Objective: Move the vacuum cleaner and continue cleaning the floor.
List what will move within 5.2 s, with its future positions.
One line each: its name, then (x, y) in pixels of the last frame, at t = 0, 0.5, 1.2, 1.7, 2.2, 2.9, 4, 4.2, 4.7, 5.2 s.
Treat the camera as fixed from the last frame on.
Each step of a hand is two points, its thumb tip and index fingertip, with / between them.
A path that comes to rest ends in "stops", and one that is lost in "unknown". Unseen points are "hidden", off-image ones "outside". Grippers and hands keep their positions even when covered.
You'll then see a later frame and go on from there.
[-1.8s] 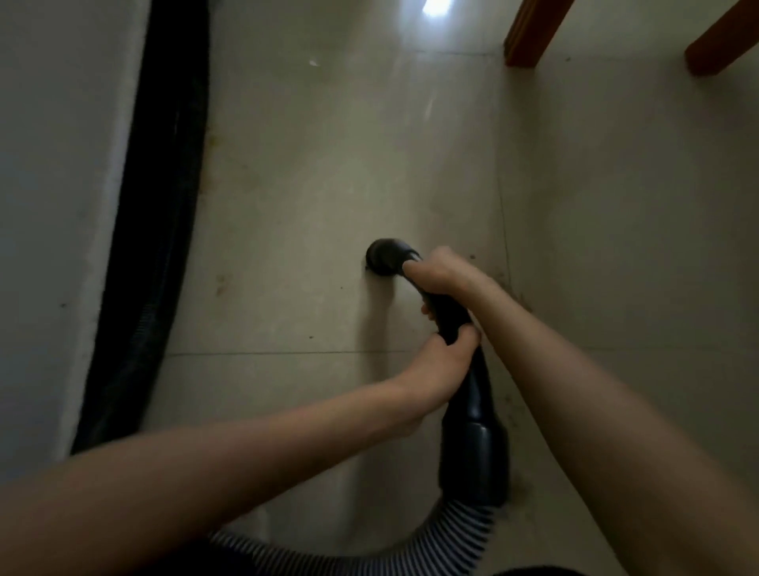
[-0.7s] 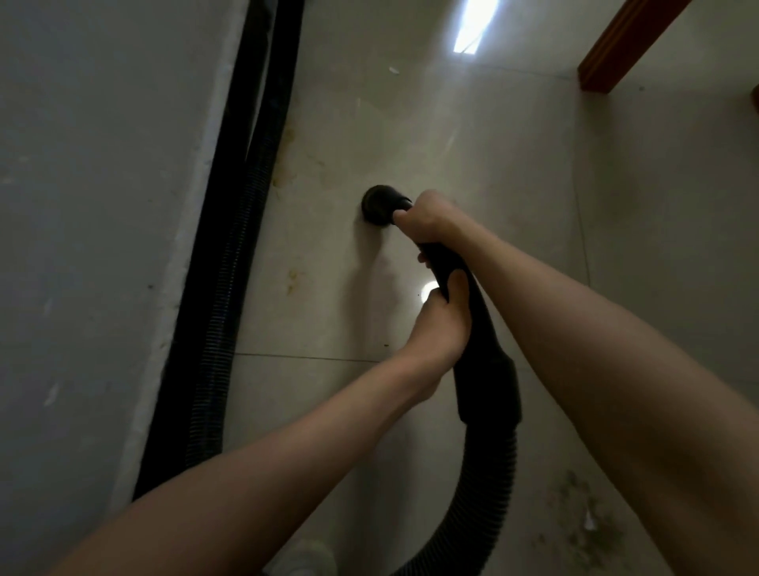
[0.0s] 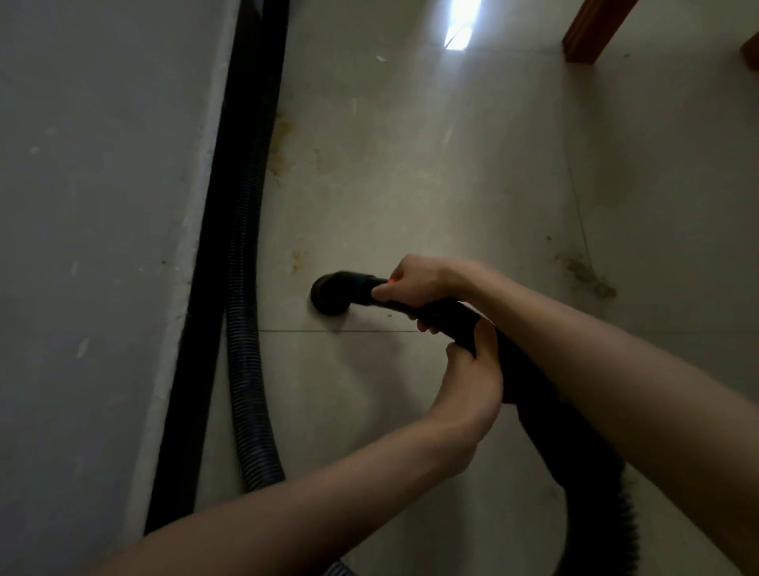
black vacuum hose with handle and brush nozzle: (460, 321) (505, 355) (534, 384) (557, 378) (609, 384) (632, 330) (655, 287) (644, 273) (617, 248) (716, 324)
left hand: (491, 311)/(496, 331) (530, 364)/(551, 384) (559, 398)/(581, 422) (584, 397)/(585, 413) (638, 404)/(623, 406) (654, 343)/(632, 354) (675, 300)/(639, 329) (669, 284)/(634, 313) (636, 257)/(607, 290) (751, 342)/(708, 370)
right hand: (376, 294)/(398, 306) (432, 309)/(454, 319) (466, 325)/(475, 337) (500, 319)/(511, 332) (567, 320)/(568, 347) (606, 270)/(598, 292) (639, 232)/(624, 252) (625, 218)/(615, 245) (600, 196)/(593, 220) (675, 265)/(653, 271)

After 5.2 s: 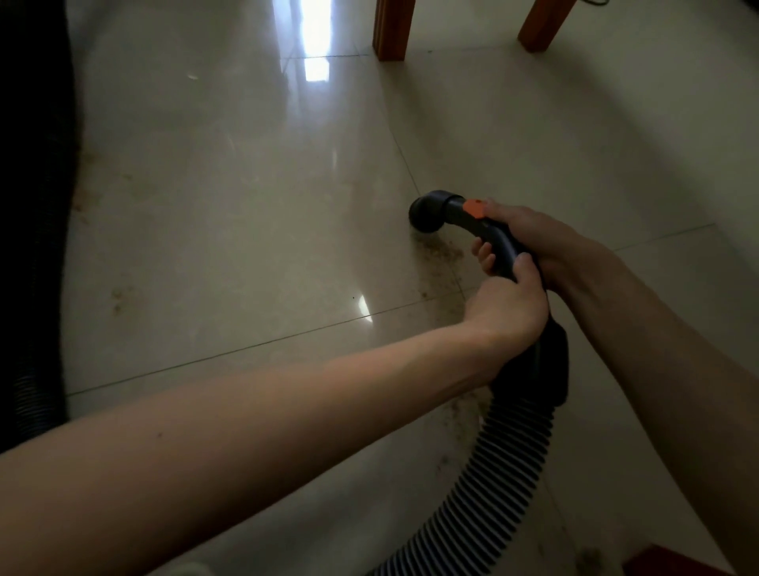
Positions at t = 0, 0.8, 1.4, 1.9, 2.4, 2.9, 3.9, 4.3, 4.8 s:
black vacuum hose with handle and brush nozzle: (508, 249) (479, 270) (462, 229) (436, 206) (364, 256) (569, 299) (573, 382) (554, 387) (579, 392)
left hand: (522, 253)/(515, 293) (501, 281)/(484, 311) (477, 237)/(465, 264) (450, 206)/(438, 245) (370, 259)/(367, 309) (590, 325)/(565, 357) (447, 163)/(461, 192) (462, 183)/(454, 220) (458, 186)/(451, 209)
right hand: (465, 206)/(459, 219) (450, 228)/(445, 252) (433, 197)/(426, 216) (414, 177)/(409, 187) (358, 222)/(349, 233) (532, 229)/(527, 254) (541, 278)/(508, 323) (508, 294)/(505, 335) (541, 294)/(519, 338)

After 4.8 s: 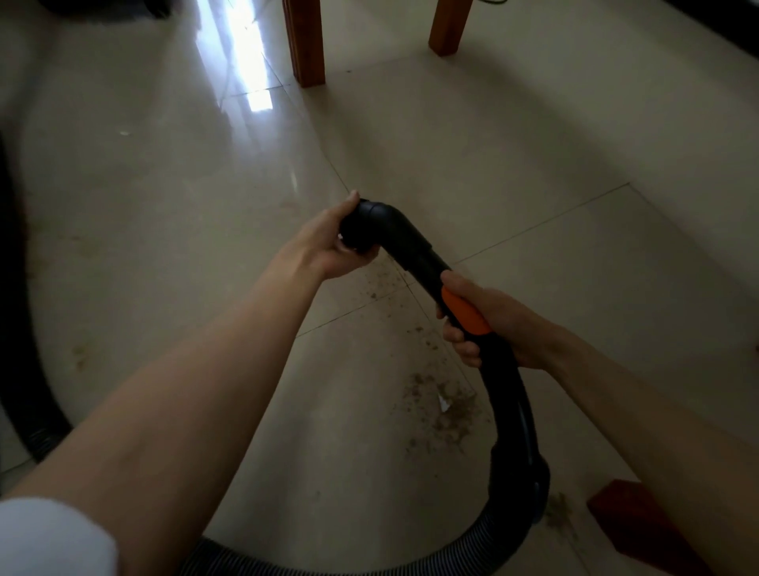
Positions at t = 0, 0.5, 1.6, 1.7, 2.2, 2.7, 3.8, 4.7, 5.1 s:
black vacuum hose with handle and brush nozzle: (495, 354) (515, 334) (491, 295) (482, 293) (475, 294) (452, 289) (465, 329) (453, 327) (452, 328)
left hand: (366, 194)/(367, 215) (371, 212)/(385, 216) (444, 340)/(455, 359) (455, 329)/(473, 360) (486, 309)/(488, 322) (459, 298)/(464, 314) (293, 183)/(321, 211) (289, 177)/(307, 214) (288, 180)/(305, 188)
right hand: (438, 275)/(434, 317) (474, 250)/(456, 299) (453, 236)/(450, 267) (444, 236)/(442, 266) (442, 240)/(438, 267) (417, 234)/(422, 259) (418, 251)/(402, 297) (390, 247)/(396, 293) (394, 246)/(396, 294)

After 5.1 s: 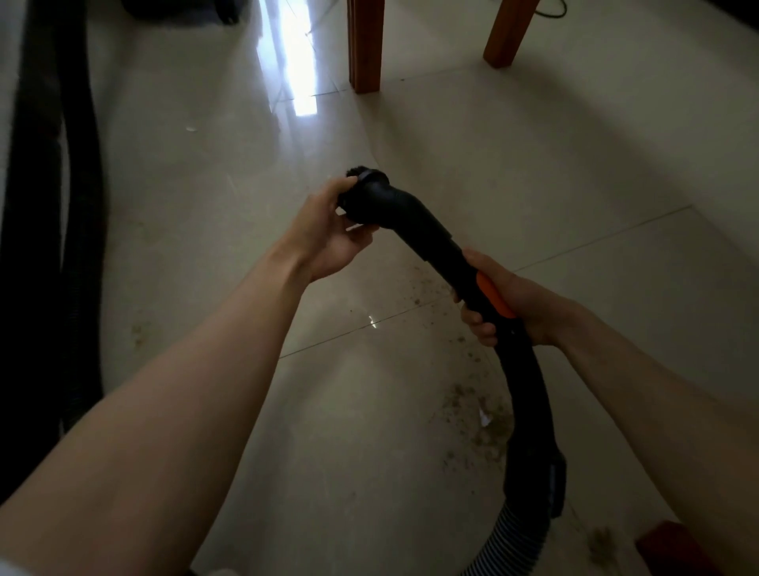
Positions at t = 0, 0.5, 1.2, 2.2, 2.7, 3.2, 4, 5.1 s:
black vacuum hose with handle and brush nozzle: (512, 340) (520, 344) (502, 339) (512, 330) (536, 337) (539, 335) (554, 354) (514, 365)
left hand: (357, 180)/(371, 190) (356, 185)/(375, 190) (350, 168)/(358, 183) (333, 178)/(340, 201) (380, 194)/(385, 190) (391, 221)/(391, 240) (557, 369)/(550, 369) (521, 371)/(529, 388)
right hand: (459, 252)/(454, 300) (461, 257)/(456, 307) (430, 254)/(440, 302) (437, 249)/(451, 293) (472, 247)/(473, 295) (472, 249)/(483, 295) (506, 286)/(513, 317) (477, 311)/(480, 331)

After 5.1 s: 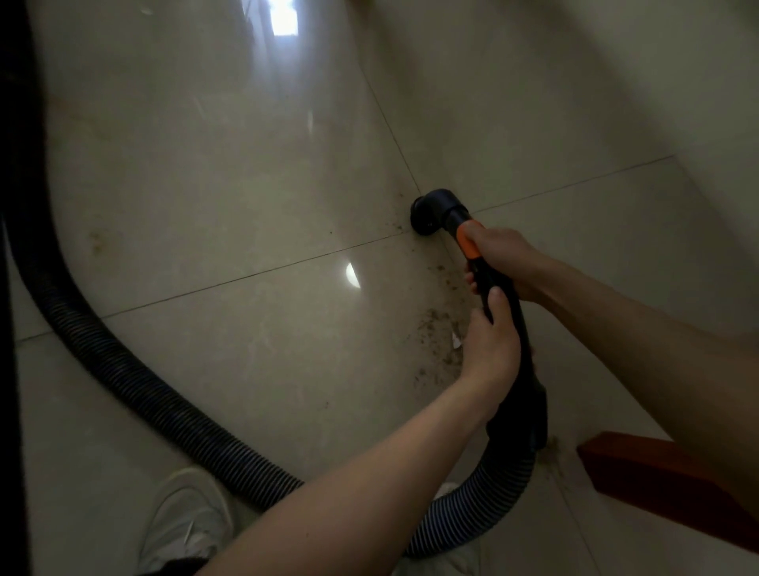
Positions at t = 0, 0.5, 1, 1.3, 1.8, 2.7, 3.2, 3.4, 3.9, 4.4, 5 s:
black vacuum hose with handle and brush nozzle: (492, 283) (516, 303) (485, 295) (464, 296) (442, 284) (469, 253) (455, 228) (464, 221) (428, 224) (462, 281) (433, 365)
left hand: (499, 285)/(503, 307) (522, 307)/(510, 320) (486, 294)/(488, 311) (472, 288)/(473, 307) (438, 279)/(446, 291) (469, 245)/(489, 276) (454, 222)/(473, 250) (462, 213)/(484, 250) (422, 217)/(442, 243) (454, 265)/(462, 287) (429, 369)/(442, 412)
right hand: (461, 229)/(462, 250) (485, 244)/(483, 272) (454, 233)/(456, 261) (426, 240)/(428, 262) (399, 228)/(402, 246) (442, 199)/(445, 225) (428, 178)/(430, 201) (446, 171)/(448, 196) (401, 172)/(404, 192) (440, 221)/(438, 246) (420, 312)/(410, 328)

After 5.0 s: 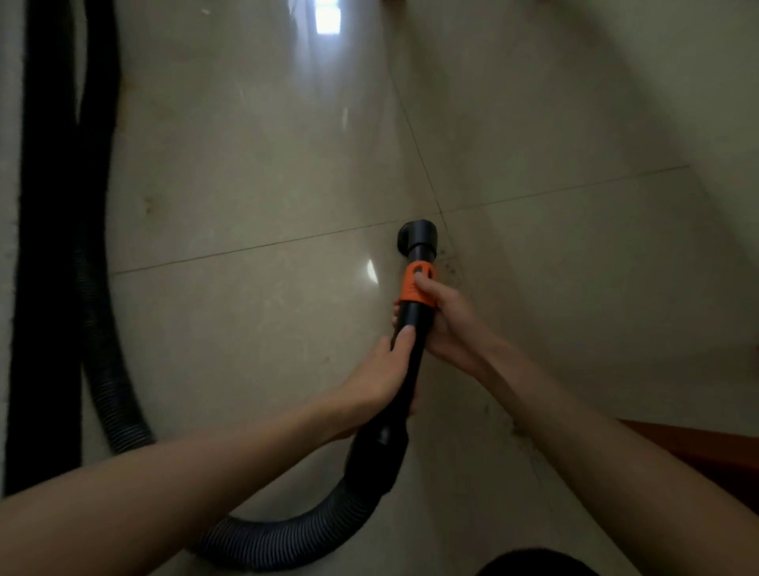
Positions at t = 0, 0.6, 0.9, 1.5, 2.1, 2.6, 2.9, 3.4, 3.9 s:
black vacuum hose with handle and brush nozzle: (414, 321) (465, 330) (446, 312) (400, 334) (490, 369) (502, 412) (472, 409) (440, 403) (410, 417)
left hand: (409, 322)/(416, 358) (467, 345)/(467, 374) (455, 324)/(451, 350) (403, 344)/(411, 375) (496, 388)/(487, 417) (511, 431)/(494, 452) (481, 429)/(469, 446) (446, 423)/(448, 460) (414, 431)/(422, 446)
right hand: (408, 277)/(398, 290) (470, 280)/(453, 303) (442, 260)/(430, 289) (397, 278)/(384, 308) (494, 313)/(471, 338) (506, 354)/(484, 378) (475, 351)/(456, 378) (444, 340)/(425, 372) (411, 357)/(395, 391)

